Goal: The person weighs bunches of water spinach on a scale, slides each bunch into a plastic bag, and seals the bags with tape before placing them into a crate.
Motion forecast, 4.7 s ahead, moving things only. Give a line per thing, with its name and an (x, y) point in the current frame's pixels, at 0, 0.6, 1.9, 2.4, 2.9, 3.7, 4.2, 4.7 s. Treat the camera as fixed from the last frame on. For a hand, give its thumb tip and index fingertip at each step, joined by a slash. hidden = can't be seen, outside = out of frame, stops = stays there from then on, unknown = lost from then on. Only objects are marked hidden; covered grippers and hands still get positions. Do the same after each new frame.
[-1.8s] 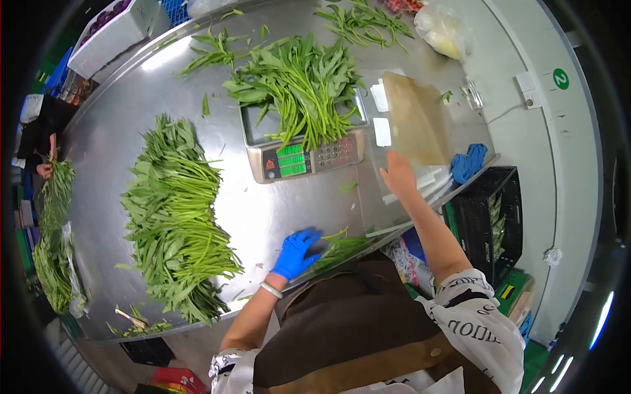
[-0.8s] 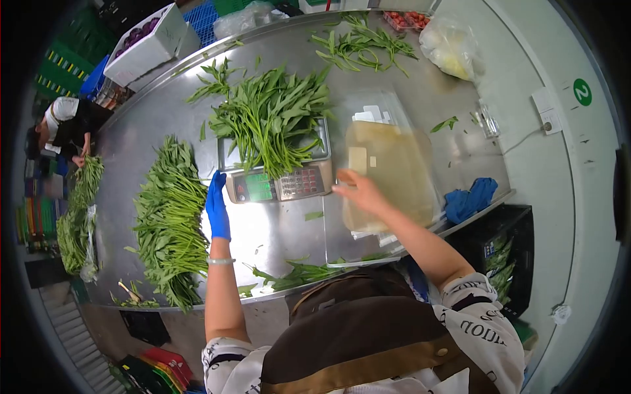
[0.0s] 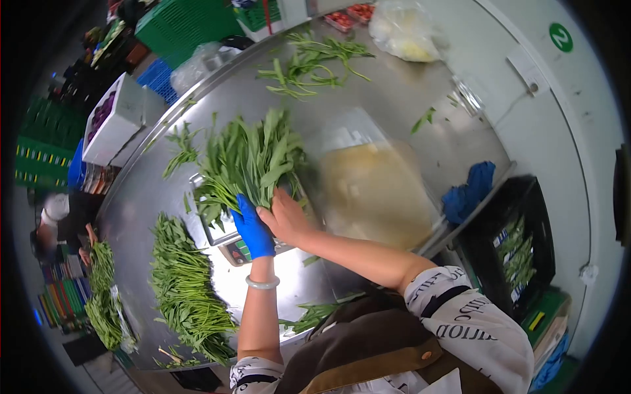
bunch of water spinach: (250, 165) (369, 188) (367, 184) stops
left hand: (242, 198)/(240, 190) (377, 211)/(370, 208) (335, 228)/(326, 221) (370, 204)/(348, 191) (368, 208)/(357, 197) (377, 203)/(373, 201) (387, 206)/(382, 202) (365, 198)/(362, 191)
right hand: (261, 210)/(264, 189) (387, 218)/(383, 209) (431, 204)/(428, 197) (382, 201)/(382, 194) (389, 207)/(391, 203) (375, 188)/(376, 183) (400, 151)/(402, 145) (365, 174)/(367, 170)

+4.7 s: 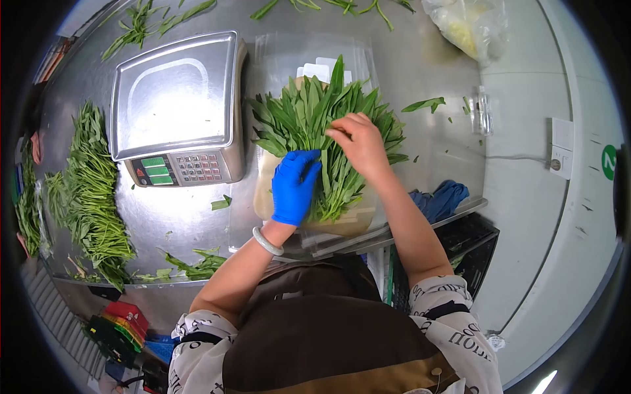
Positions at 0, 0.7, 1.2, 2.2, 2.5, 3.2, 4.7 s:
bunch of water spinach: (325, 136) (325, 136) (325, 136) (325, 136) (325, 136) (325, 136) (343, 199)
translucent tan plastic sheet: (319, 189) (319, 189) (319, 189) (319, 189) (319, 189) (319, 189) (314, 211)
left hand: (316, 166)/(316, 155) (322, 165)/(321, 155) (320, 173)/(318, 158) (331, 176)/(334, 169) (297, 174)/(293, 156) (254, 186)/(251, 176) (292, 248)/(299, 211)
right hand: (330, 135)/(336, 130) (328, 143)/(335, 135) (351, 160)/(354, 155) (378, 181)/(375, 175) (447, 150)/(450, 146) (413, 186)/(414, 186) (301, 249)/(303, 246)

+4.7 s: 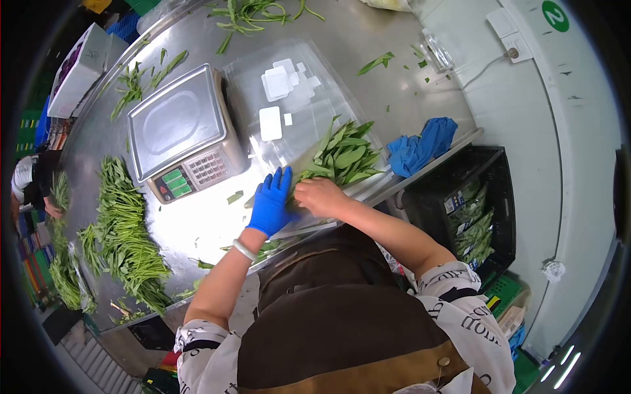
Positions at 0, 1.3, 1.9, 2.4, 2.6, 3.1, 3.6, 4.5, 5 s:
bunch of water spinach: (335, 163) (371, 248) (368, 239) (365, 236) (362, 234) (361, 238) (367, 242) (327, 195) (301, 194)
translucent tan plastic sheet: (311, 177) (365, 247) (365, 238) (359, 239) (356, 237) (355, 241) (364, 244) (324, 182) (292, 194)
clear plastic bag with label: (301, 148) (313, 138) (313, 140) (308, 146) (312, 143) (316, 146) (336, 151) (325, 165) (295, 179)
left hand: (296, 207)/(289, 169) (320, 170)/(321, 169) (328, 165)/(328, 159) (343, 162)/(334, 133) (339, 159)/(332, 136) (339, 166)/(333, 145) (335, 184)/(350, 172) (309, 194)/(326, 196) (255, 221)/(281, 220)
right hand: (303, 205)/(304, 202) (375, 233)/(372, 222) (371, 201)/(361, 213) (357, 201)/(344, 202) (354, 204)/(350, 194) (351, 209)/(347, 194) (366, 207)/(357, 199) (347, 152)/(351, 137) (351, 260)/(336, 242)

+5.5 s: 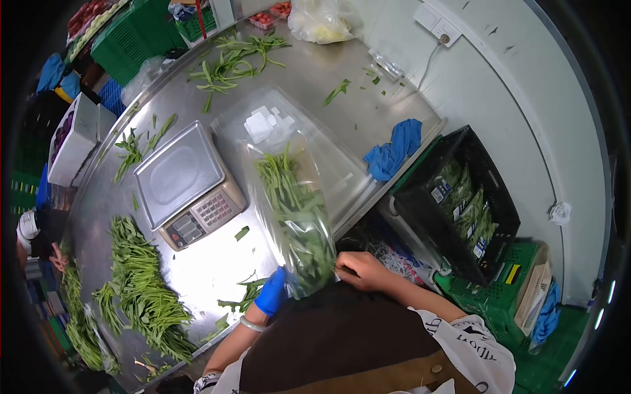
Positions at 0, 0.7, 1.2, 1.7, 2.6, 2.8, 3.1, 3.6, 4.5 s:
bunch of water spinach: (298, 219) (313, 242) (309, 224) (311, 218) (299, 261) (298, 261) (293, 246) (310, 224) (315, 232)
translucent tan plastic sheet: (298, 217) (365, 247) (353, 221) (325, 235) (461, 44) (342, 88) (364, 144) stops
clear plastic bag with label: (294, 212) (313, 247) (302, 226) (305, 229) (310, 266) (309, 266) (299, 245) (317, 236) (320, 242)
left hand: (279, 266)/(297, 267) (268, 273)/(278, 278) (271, 268)/(289, 282) (276, 258)/(289, 267) (267, 283)/(287, 301) (261, 285)/(283, 301) (248, 260)/(275, 271) (302, 293)/(312, 290) (319, 303)/(325, 299)
right hand: (340, 271)/(342, 263) (389, 220)/(396, 230) (355, 201)/(361, 197) (291, 271)/(300, 260) (573, 108)/(561, 88) (378, 173)/(368, 163) (342, 232)/(334, 212) (372, 267)/(364, 264) (357, 249)/(360, 232)

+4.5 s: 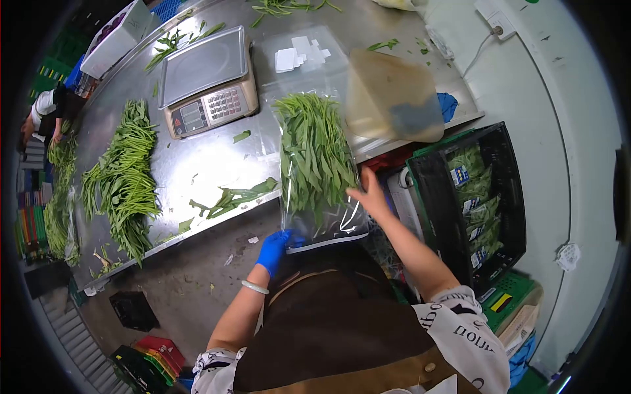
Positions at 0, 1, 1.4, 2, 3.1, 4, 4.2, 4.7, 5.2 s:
bunch of water spinach: (314, 153) (317, 155) (317, 157) (312, 159) (314, 126) (494, 180) (468, 176) (475, 170) hidden
clear plastic bag with label: (315, 165) (320, 165) (320, 163) (312, 159) (316, 126) (495, 179) (468, 176) (475, 171) hidden
left hand: (289, 233)/(298, 233) (294, 235)/(302, 233) (286, 229)/(288, 209) (273, 189)/(276, 201) (266, 114)/(272, 105) (440, 129)/(438, 132) (387, 149)/(387, 154) (299, 199)/(301, 196) (214, 229)/(221, 224)
right hand: (351, 187)/(361, 171) (353, 259)/(355, 255) (381, 215)/(377, 201) (355, 176)/(358, 189) (362, 150)/(359, 132) (497, 192)/(489, 187) (465, 182)/(462, 185) (454, 181)/(469, 167) (421, 119)/(420, 115)

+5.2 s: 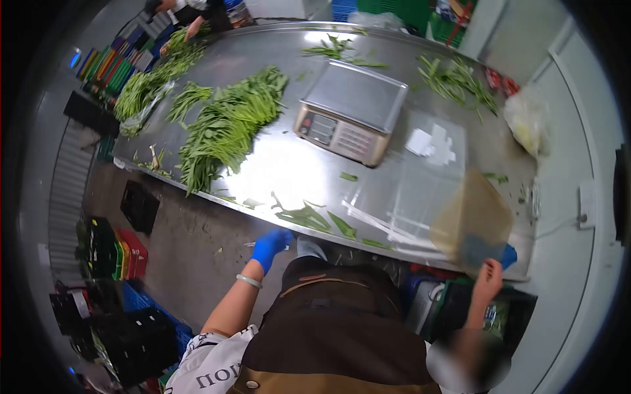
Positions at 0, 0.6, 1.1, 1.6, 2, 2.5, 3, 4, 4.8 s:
bunch of water spinach: hidden (244, 88) (236, 93) (230, 98) (236, 96) (256, 70) (263, 100) (303, 36) (335, 63)
left hand: (279, 230)/(287, 230) (231, 138)/(232, 129) (237, 125)/(238, 117) (236, 127)/(237, 120) (236, 127)/(236, 117) (235, 120)/(236, 110) (259, 115)/(268, 117) (293, 52)/(297, 50) (304, 116)/(309, 116)
right hand: (483, 266)/(484, 262) (269, 116)/(284, 105) (262, 104)/(267, 108) (251, 112)/(256, 108) (255, 111)/(260, 107) (260, 83)/(265, 81) (263, 116)/(270, 119) (297, 62)/(309, 53) (320, 95)/(327, 89)

